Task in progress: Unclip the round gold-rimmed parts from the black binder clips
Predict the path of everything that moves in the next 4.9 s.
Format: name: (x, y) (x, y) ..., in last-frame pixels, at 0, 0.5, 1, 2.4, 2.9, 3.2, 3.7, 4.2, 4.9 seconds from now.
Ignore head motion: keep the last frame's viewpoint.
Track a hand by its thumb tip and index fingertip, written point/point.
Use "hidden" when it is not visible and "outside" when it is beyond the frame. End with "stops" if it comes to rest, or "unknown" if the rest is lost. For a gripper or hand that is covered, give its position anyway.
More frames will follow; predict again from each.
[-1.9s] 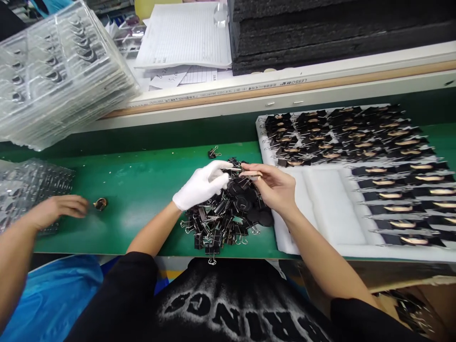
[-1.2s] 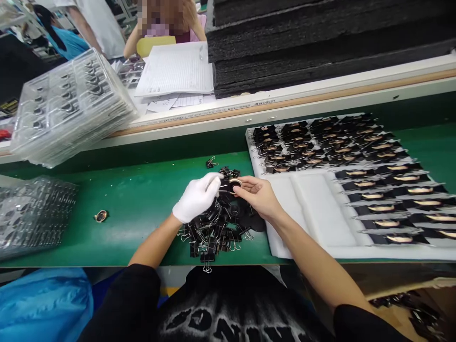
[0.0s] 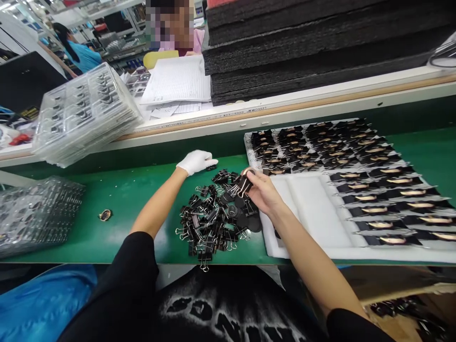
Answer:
round gold-rimmed part: (247, 175) (229, 188) (246, 180) hidden (242, 208) (244, 246) (330, 185) (323, 177) (318, 179)
black binder clip: (243, 185) hidden hidden hidden (252, 210) (256, 258) hidden hidden hidden
black binder clip: (211, 166) (213, 183) (215, 182) (225, 192) (235, 202) (238, 240) (307, 184) (305, 178) (303, 181)
left hand: (217, 161)/(208, 166) (223, 187)/(213, 185) (215, 184)/(202, 192) (224, 187)/(216, 206) (231, 209)/(219, 215) (239, 221)/(228, 242) (192, 186)/(205, 195) (174, 178)/(183, 184) (174, 182)/(181, 184)
right hand: (245, 174)/(243, 177) (224, 194)/(224, 192) (237, 185)/(239, 182) (243, 192)/(227, 187) (247, 221)/(241, 199) (278, 294)/(254, 238) (319, 190)/(309, 184) (318, 175)/(313, 176) (301, 185)/(294, 176)

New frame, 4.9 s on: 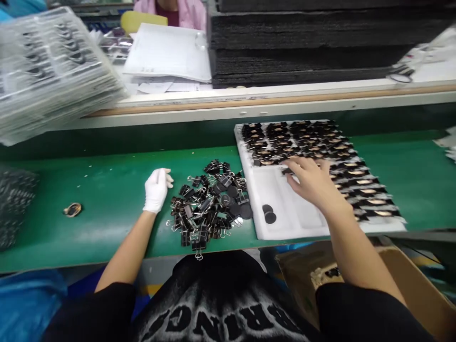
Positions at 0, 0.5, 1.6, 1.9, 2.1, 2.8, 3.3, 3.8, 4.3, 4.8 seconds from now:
round gold-rimmed part: (73, 209) (69, 213) (206, 173) (211, 167) (213, 164) (237, 158) (228, 168) (213, 187) (224, 174) (225, 174)
black round disc: (268, 209) (266, 213) (212, 174) (216, 169) (215, 167) (239, 161) (230, 171) (216, 192) (227, 179) (229, 177)
black binder clip: hidden hidden hidden hidden hidden hidden (202, 176) (207, 176) (212, 176) (215, 174)
left hand: (162, 170)/(169, 173) (93, 204)/(54, 200) (216, 186)/(213, 150) (224, 181)/(222, 146) (221, 176)/(222, 147) (212, 195)/(219, 198) (210, 179)/(207, 178) (218, 175)/(215, 165) (220, 180)/(204, 184) (223, 179)/(202, 184)
right hand: (288, 174)/(281, 166) (271, 224)/(260, 208) (222, 176)/(215, 176) (226, 176)/(217, 174) (227, 177)/(216, 173) (239, 159)/(240, 159) (232, 170)/(227, 162) (219, 192)/(213, 188) (229, 180)/(227, 175) (227, 182)/(225, 177)

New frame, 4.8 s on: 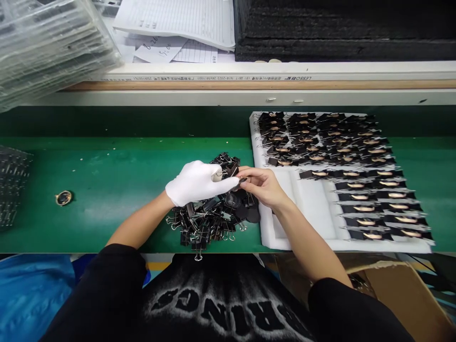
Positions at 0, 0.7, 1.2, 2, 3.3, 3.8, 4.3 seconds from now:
round gold-rimmed part: (241, 181) (249, 173) (277, 163) (250, 186) (252, 187) (252, 193) (250, 186)
black round disc: (242, 181) (249, 175) (277, 164) (250, 186) (252, 187) (252, 193) hidden
black binder clip: (225, 175) (235, 179) (272, 169) hidden hidden hidden (261, 187)
black binder clip: hidden hidden hidden (233, 178) (234, 185) (237, 194) (238, 187)
left hand: (234, 182)/(209, 185) (237, 189)/(215, 190) (214, 158)/(203, 168) (230, 172)/(223, 180) (230, 187)/(204, 188) (233, 197)/(208, 197) (234, 187)/(219, 196)
right hand: (240, 186)/(237, 179) (249, 176)/(246, 170) (280, 154)/(272, 153) (239, 189)/(235, 188) (243, 192)/(241, 188) (245, 202)/(242, 200) (246, 190)/(243, 191)

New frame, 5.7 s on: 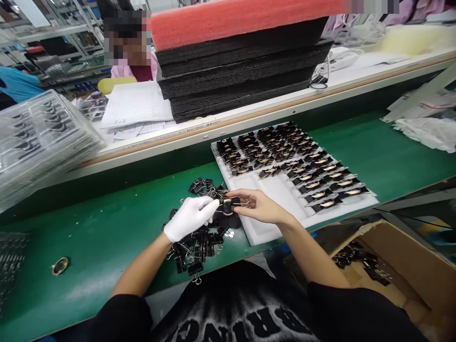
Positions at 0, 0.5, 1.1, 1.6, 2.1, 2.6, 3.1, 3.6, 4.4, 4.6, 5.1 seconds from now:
round gold-rimmed part: (227, 207) (246, 197) (274, 178) (276, 176) (276, 177) stops
round gold-rimmed part: (61, 266) (61, 266) (61, 266) (61, 266) (61, 266) (61, 266) (67, 260) (124, 219) (159, 193) (165, 194) (168, 195)
black round disc: (249, 210) (249, 210) (249, 210) (249, 210) (249, 210) (249, 211) (248, 210) (222, 198) (199, 189) (200, 189) (207, 189)
black binder clip: (235, 201) (254, 194) hidden hidden hidden (284, 178) stops
black binder clip: (224, 205) (236, 202) (264, 178) (267, 177) (268, 177) (267, 184) stops
left hand: (218, 202)/(210, 219) (214, 209)/(217, 197) (160, 204)/(166, 200) (154, 205)/(160, 202) (150, 207)/(158, 203) (123, 234)/(112, 232) (72, 265)/(62, 265) (134, 215)/(127, 217) (166, 190)/(160, 190) (169, 192)/(164, 190) (171, 192)/(168, 191)
right hand: (233, 210)/(225, 199) (250, 200)/(245, 194) (280, 175)/(278, 175) (283, 175)/(280, 175) (283, 176)/(281, 175) (252, 214)/(245, 208) (250, 213)/(247, 210) (223, 201)/(222, 198) (202, 185)/(199, 187) (204, 185)/(201, 189) (213, 188)/(210, 191)

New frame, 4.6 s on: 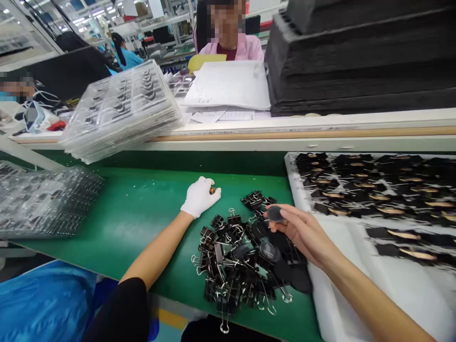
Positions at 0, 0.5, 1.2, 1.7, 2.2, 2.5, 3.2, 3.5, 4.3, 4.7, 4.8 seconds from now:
round gold-rimmed part: (212, 189) (214, 188) (216, 194) (218, 199) (269, 225) (265, 219) (269, 226) (272, 229) (278, 226) (273, 241) (273, 241)
black round disc: (275, 214) (283, 218) (281, 224) (275, 222) (296, 214) (278, 219) (274, 216) (274, 220) (281, 215) (274, 228) (274, 229)
black binder clip: hidden hidden hidden hidden hidden hidden hidden hidden (233, 217) (259, 209) (256, 207)
left hand: (218, 189)/(212, 184) (219, 190)/(216, 187) (218, 181)/(213, 183) (221, 182)/(218, 194) (272, 215)/(276, 209) (270, 206)/(270, 205) (268, 209)/(275, 209) (274, 217)/(281, 217) (242, 208)/(224, 212) (270, 213)/(253, 215) (269, 214)/(253, 206)
right hand: (279, 208)/(267, 208) (285, 215)/(275, 213) (281, 221)/(272, 218) (276, 220)/(267, 216) (294, 209)/(287, 208) (279, 216)/(273, 213) (272, 219)/(275, 208) (269, 225)/(272, 214) (279, 217)/(278, 212) (271, 233)/(268, 224) (271, 233)/(269, 225)

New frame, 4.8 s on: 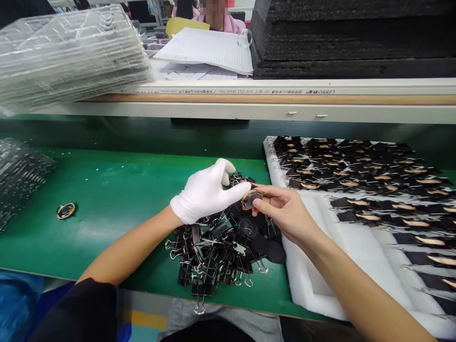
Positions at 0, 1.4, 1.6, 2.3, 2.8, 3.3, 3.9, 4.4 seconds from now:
round gold-rimmed part: (252, 199) (283, 175) (285, 176) (250, 204) (257, 202) (270, 196) (272, 214) (268, 198)
black round disc: (253, 199) (284, 176) (287, 177) (251, 205) (257, 204) (270, 197) (272, 215) hidden
black binder clip: (235, 181) (270, 180) (281, 187) (250, 220) hidden hidden (289, 214) (284, 204)
black binder clip: hidden hidden hidden (241, 191) (249, 185) (252, 197) (256, 210) (254, 196)
left hand: (248, 185)/(232, 182) (244, 181)/(228, 198) (234, 204)/(214, 203) (246, 183)/(222, 196) (248, 189)/(224, 200) (238, 199)/(214, 201) (242, 211)/(215, 208) (250, 193)/(237, 208)
right hand: (250, 201)/(248, 196) (287, 172)/(281, 174) (291, 167)/(284, 170) (250, 205)/(246, 202) (255, 203)/(252, 198) (259, 206)/(262, 202) (264, 225)/(266, 227) (263, 199)/(260, 201)

